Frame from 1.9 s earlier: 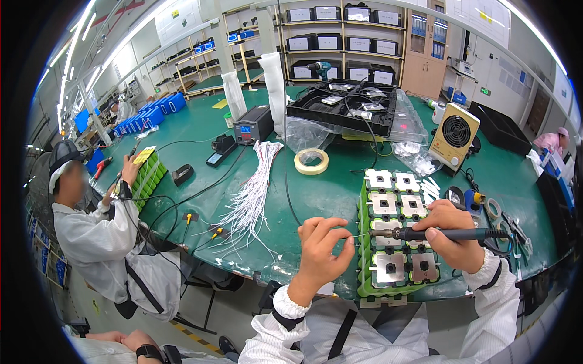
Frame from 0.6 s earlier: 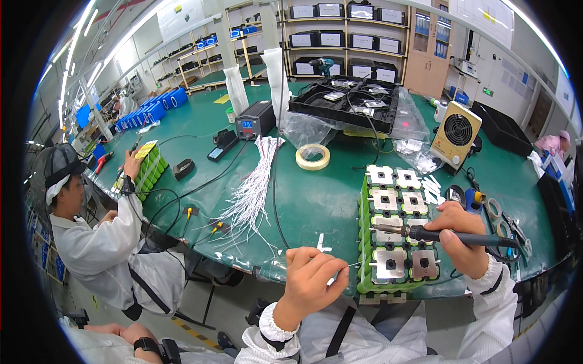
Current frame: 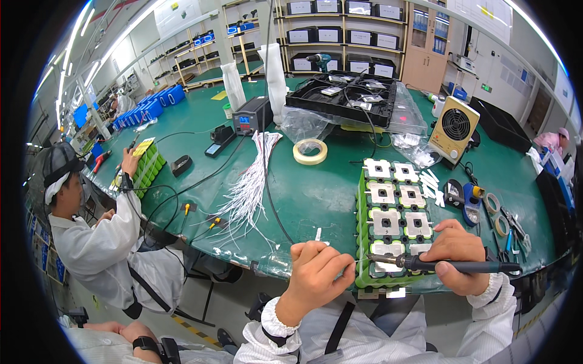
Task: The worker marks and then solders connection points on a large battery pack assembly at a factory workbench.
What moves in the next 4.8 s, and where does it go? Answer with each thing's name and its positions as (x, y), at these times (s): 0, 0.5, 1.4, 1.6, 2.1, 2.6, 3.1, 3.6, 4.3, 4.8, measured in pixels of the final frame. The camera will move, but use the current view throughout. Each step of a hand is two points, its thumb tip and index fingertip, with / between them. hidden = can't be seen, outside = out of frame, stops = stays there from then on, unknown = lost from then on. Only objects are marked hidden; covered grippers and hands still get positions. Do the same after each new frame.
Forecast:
black soldering iron: (442, 266) (441, 267) (442, 266) (444, 257) (415, 163) (502, 198) (486, 225) (494, 207) (486, 208) (486, 208)
solder wire in black sleeve: (277, 217) (277, 215) (284, 210) (273, 195) (275, 189) (273, 194) (274, 189) (272, 190) hidden hidden
left hand: (348, 264)/(349, 263) (349, 263)/(351, 262) (343, 256)/(345, 254) (317, 233)/(316, 230) (311, 233)/(310, 230) (306, 235)/(306, 231) (302, 235)/(300, 232) (299, 234)/(298, 231) (297, 228)/(295, 223) (294, 234)/(294, 227)
right hand: (435, 269)/(427, 260) (434, 269)/(426, 261) (435, 269)/(426, 262) (439, 259)/(428, 250) (404, 160)/(395, 154) (497, 193)/(499, 184) (480, 216)/(483, 208) (490, 200)/(488, 202) (446, 256)/(448, 249) (461, 280)/(461, 279)

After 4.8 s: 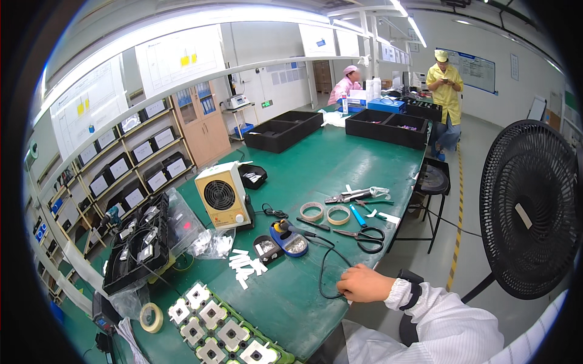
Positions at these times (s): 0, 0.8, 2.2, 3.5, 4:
right hand: (346, 294)/(346, 292) (288, 306)/(286, 303) (286, 316)/(286, 314) stops

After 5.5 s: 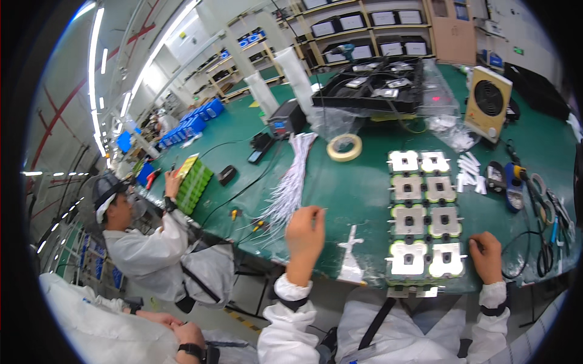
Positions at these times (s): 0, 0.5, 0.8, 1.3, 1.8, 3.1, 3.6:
solder wire in black sleeve: (303, 187) (311, 193) (311, 193) (302, 220) (304, 219) hidden hidden
left hand: (321, 213)/(317, 213) (309, 228)/(300, 215) (320, 235)/(318, 227) (325, 248)/(328, 251) (324, 250)/(325, 253) (321, 244)/(320, 245) (319, 240)/(315, 243)
right hand: (473, 243)/(474, 240) (471, 244)/(471, 241) (470, 244)/(470, 242) (471, 244)/(471, 241) (470, 245)/(471, 241) (461, 243)/(462, 240) (461, 243)/(462, 241)

